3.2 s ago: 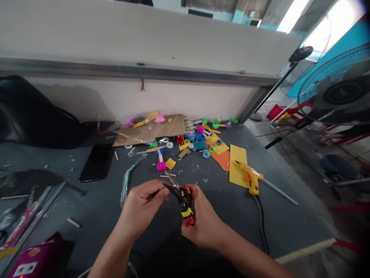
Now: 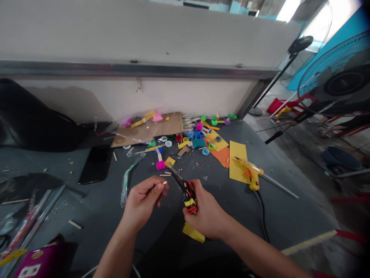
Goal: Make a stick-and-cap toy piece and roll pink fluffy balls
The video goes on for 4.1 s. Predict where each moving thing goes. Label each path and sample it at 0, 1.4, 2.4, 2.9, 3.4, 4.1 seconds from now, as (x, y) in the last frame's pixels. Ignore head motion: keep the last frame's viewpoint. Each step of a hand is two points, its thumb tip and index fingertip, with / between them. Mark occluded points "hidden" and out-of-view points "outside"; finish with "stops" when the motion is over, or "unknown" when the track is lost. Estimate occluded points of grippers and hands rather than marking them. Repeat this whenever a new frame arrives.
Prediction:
black, yellow and red snips: (187, 193) (203, 167) (209, 170) stops
short wooden stick: (165, 183) hidden hidden hidden (172, 183) (173, 183)
short wooden stick: (165, 175) (165, 175) hidden hidden (173, 182) (175, 183)
left hand: (164, 184)/(167, 186) (154, 179)/(157, 178) (165, 188)/(163, 190) (169, 188)/(171, 190) (170, 182)/(175, 184) (175, 185)/(177, 187)
right hand: (188, 209)/(187, 192) (201, 175)/(210, 165) (176, 184)/(175, 176) (175, 186)/(174, 187) (176, 178)/(176, 178) (174, 179)/(174, 178)

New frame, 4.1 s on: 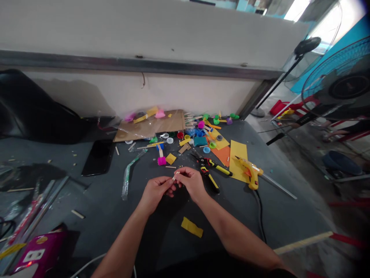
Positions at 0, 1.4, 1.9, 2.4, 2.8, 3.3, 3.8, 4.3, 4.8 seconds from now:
black, yellow and red snips: (210, 167) (210, 167) (210, 167) (210, 167) (204, 167) (206, 178) (178, 198) stops
short wooden stick: (173, 178) (172, 178) (173, 178) (167, 175) (160, 172) (156, 174) (156, 175) stops
short wooden stick: (175, 178) hidden (175, 178) (167, 176) (161, 174) (157, 175) hidden hidden hidden
left hand: (175, 180)/(177, 183) (174, 180)/(175, 182) (174, 180)/(176, 176) (175, 179)/(178, 180) (159, 177)/(163, 172) (153, 180)/(158, 175) (152, 183)/(159, 178) (153, 181)/(161, 176) (158, 178)/(161, 178)
right hand: (175, 175)/(175, 174) (174, 177)/(174, 177) (177, 172)/(177, 174) (175, 175)/(174, 177) (205, 181)/(210, 164) (206, 190)/(204, 176) (186, 217)/(180, 191) (183, 217)/(179, 191) (184, 215)/(179, 192)

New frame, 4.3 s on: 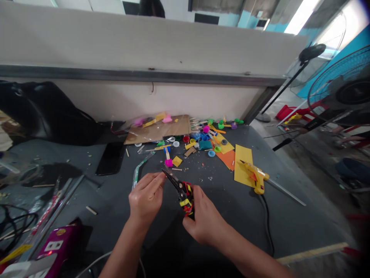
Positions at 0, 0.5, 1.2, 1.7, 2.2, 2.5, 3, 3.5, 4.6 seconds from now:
black, yellow and red snips: (184, 196) (185, 195) (186, 196) (186, 195) (187, 195) (188, 195) (192, 194) (194, 191) (198, 188)
short wooden stick: (166, 175) (167, 176) (168, 177) (168, 179) (167, 178) (168, 179) (174, 177) (179, 178) (178, 172)
short wooden stick: hidden hidden (168, 177) (168, 179) (168, 179) (169, 180) (175, 178) hidden (180, 173)
left hand: (162, 180)/(169, 175) (167, 177)/(170, 178) (170, 178)/(172, 178) (168, 180)/(170, 179) (171, 179)/(172, 179) (172, 180)/(173, 178) (176, 178)/(178, 178) (176, 179)/(181, 180) (181, 174)/(182, 176)
right hand: (189, 216)/(186, 191) (190, 214)/(186, 192) (190, 215)/(186, 190) (190, 217)/(185, 191) (191, 215)/(187, 188) (190, 217)/(186, 190) (194, 215)/(189, 192) (195, 207)/(190, 182) (200, 205)/(196, 183)

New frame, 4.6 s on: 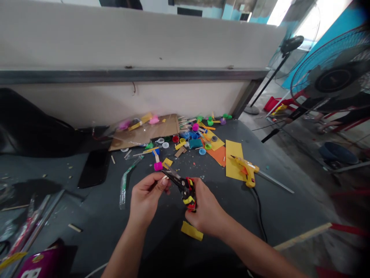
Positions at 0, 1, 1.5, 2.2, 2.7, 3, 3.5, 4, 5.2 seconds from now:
black, yellow and red snips: (187, 192) (182, 198) (183, 195) (181, 194) (182, 194) (185, 190) (179, 198) (180, 199) (181, 195)
left hand: (168, 180)/(169, 181) (162, 183)/(165, 189) (162, 182)/(165, 182) (162, 183)/(162, 189) (162, 183)/(161, 191) (163, 181)/(163, 179) (161, 182)/(163, 180) stops
right hand: (191, 209)/(186, 186) (186, 215)/(186, 199) (187, 212)/(183, 190) (185, 209)/(184, 187) (186, 207)/(186, 189) (186, 204)/(188, 190) (184, 214)/(183, 196) (184, 218)/(183, 199) (183, 211)/(184, 194)

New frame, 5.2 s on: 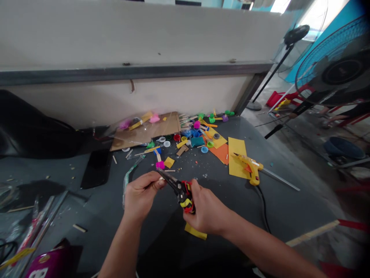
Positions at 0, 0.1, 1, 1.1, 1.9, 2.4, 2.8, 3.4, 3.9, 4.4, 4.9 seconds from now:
black, yellow and red snips: (184, 195) (187, 189) (208, 166) stops
short wooden stick: (161, 178) (162, 178) (168, 177) (169, 177) (169, 177) (168, 176) (168, 176) (171, 178) (171, 178) (171, 176) (172, 173)
short wooden stick: hidden (166, 178) hidden hidden (170, 178) (169, 177) (170, 177) (172, 179) (171, 180) (172, 177) (173, 174)
left hand: (165, 181)/(165, 183) (166, 180)/(166, 178) (174, 180)/(175, 185) (169, 178)/(172, 181) (169, 180)/(171, 183) (165, 178)/(171, 180) (169, 179)/(171, 183) (169, 183)/(172, 186) (169, 182)/(171, 184) (171, 179)/(171, 177) (170, 177)/(170, 177)
right hand: (187, 211)/(187, 194) (188, 203)/(189, 189) (170, 177)/(168, 176) (171, 173)/(169, 173) (173, 174)/(170, 171) (174, 173)/(173, 172) (173, 174)/(172, 173) (175, 173)/(173, 175) (175, 174)/(173, 174) (175, 172)/(174, 172) (211, 162)/(211, 155)

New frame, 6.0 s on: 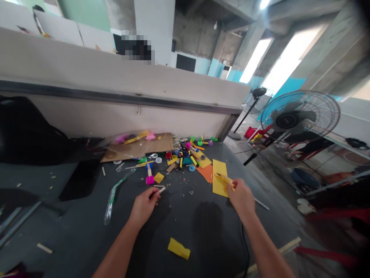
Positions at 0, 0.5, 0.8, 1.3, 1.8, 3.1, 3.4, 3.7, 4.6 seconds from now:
yellow hot glue gun: (230, 183) (237, 183) (224, 172) (192, 175) (190, 177) (177, 194) (177, 195) (177, 195) (179, 192)
short wooden stick: (161, 189) (162, 190) (170, 188) (176, 187) (175, 188) (158, 185) stops
short wooden stick: (162, 190) (163, 192) (171, 189) (177, 188) (176, 191) (160, 180) stops
left hand: (160, 192)/(161, 193) (159, 193)/(160, 194) (168, 191)/(168, 191) (175, 191)/(175, 193) (173, 191)/(173, 195) (158, 184)/(159, 189) stops
right hand: (229, 183)/(231, 183) (234, 193)/(236, 194) (217, 184)/(216, 182) (181, 186)/(183, 184) (178, 187)/(180, 186) (170, 199)/(172, 195) (170, 199)/(171, 196) (170, 199)/(171, 195) (172, 196)/(174, 194)

